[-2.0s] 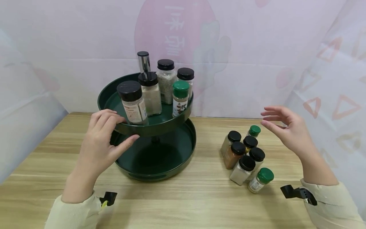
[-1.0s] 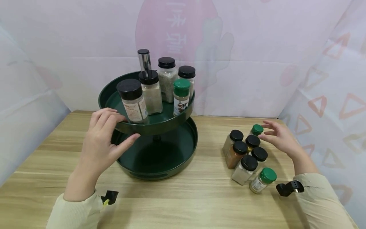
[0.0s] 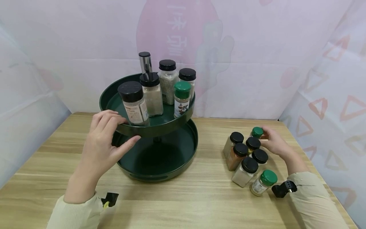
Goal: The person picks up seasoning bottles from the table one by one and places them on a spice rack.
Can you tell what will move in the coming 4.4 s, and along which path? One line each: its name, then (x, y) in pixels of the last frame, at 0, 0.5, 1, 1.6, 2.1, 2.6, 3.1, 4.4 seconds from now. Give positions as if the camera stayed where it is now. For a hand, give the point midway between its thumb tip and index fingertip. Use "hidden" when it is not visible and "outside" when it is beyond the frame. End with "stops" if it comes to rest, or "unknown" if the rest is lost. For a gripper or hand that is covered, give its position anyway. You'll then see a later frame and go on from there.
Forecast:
green-capped spice bottle with printed label: (256, 134) (258, 135) (261, 134) (264, 130) (263, 126) (257, 118) (251, 109) hidden
right hand: (248, 136) (250, 137) (252, 135) (256, 129) (256, 124) (250, 115) (243, 108) unknown

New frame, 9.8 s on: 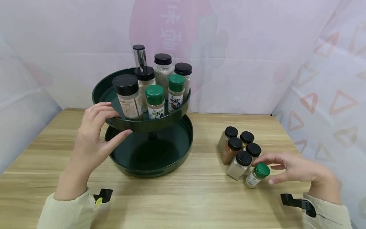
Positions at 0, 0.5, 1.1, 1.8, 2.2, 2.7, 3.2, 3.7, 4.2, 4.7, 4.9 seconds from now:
green-capped spice bottle with white label: (257, 175) (257, 175) (259, 168) (265, 163) (266, 162) (267, 160) (267, 159) (269, 157) (267, 158) (246, 147) (230, 142)
right hand: (256, 171) (252, 174) (254, 167) (259, 162) (259, 161) (262, 159) (262, 158) (264, 154) (262, 155) (240, 145) (225, 140)

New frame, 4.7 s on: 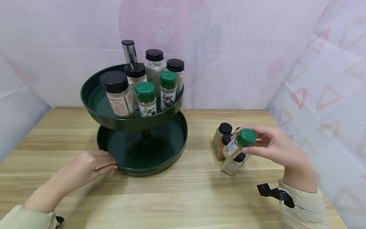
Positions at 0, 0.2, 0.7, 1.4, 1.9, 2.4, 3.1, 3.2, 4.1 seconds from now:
green-capped spice bottle with white label: (239, 144) (224, 140) (193, 129) (181, 129) (181, 132) stops
right hand: (234, 141) (219, 137) (188, 127) (175, 126) (174, 129) (174, 130) (189, 123) (195, 122) (246, 137)

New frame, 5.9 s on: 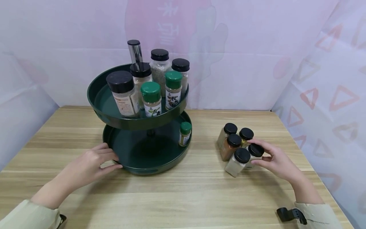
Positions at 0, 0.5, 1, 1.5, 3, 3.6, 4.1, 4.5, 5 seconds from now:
black-capped square jar of pale powder: (253, 155) (256, 157) (263, 153) (265, 147) (207, 127) (178, 135) (164, 136) (159, 136) (161, 138)
right hand: (244, 152) (247, 153) (256, 149) (260, 143) (201, 123) (172, 128) (156, 132) (152, 132) (152, 133)

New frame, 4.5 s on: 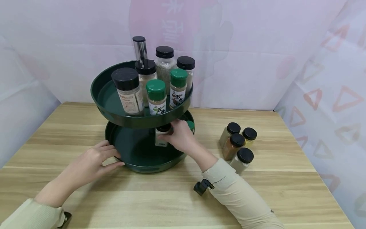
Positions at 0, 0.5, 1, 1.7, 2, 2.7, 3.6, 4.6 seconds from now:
right hand: (155, 130) (155, 131) (154, 131) (162, 132) (170, 135) (216, 130) (236, 149) (234, 156)

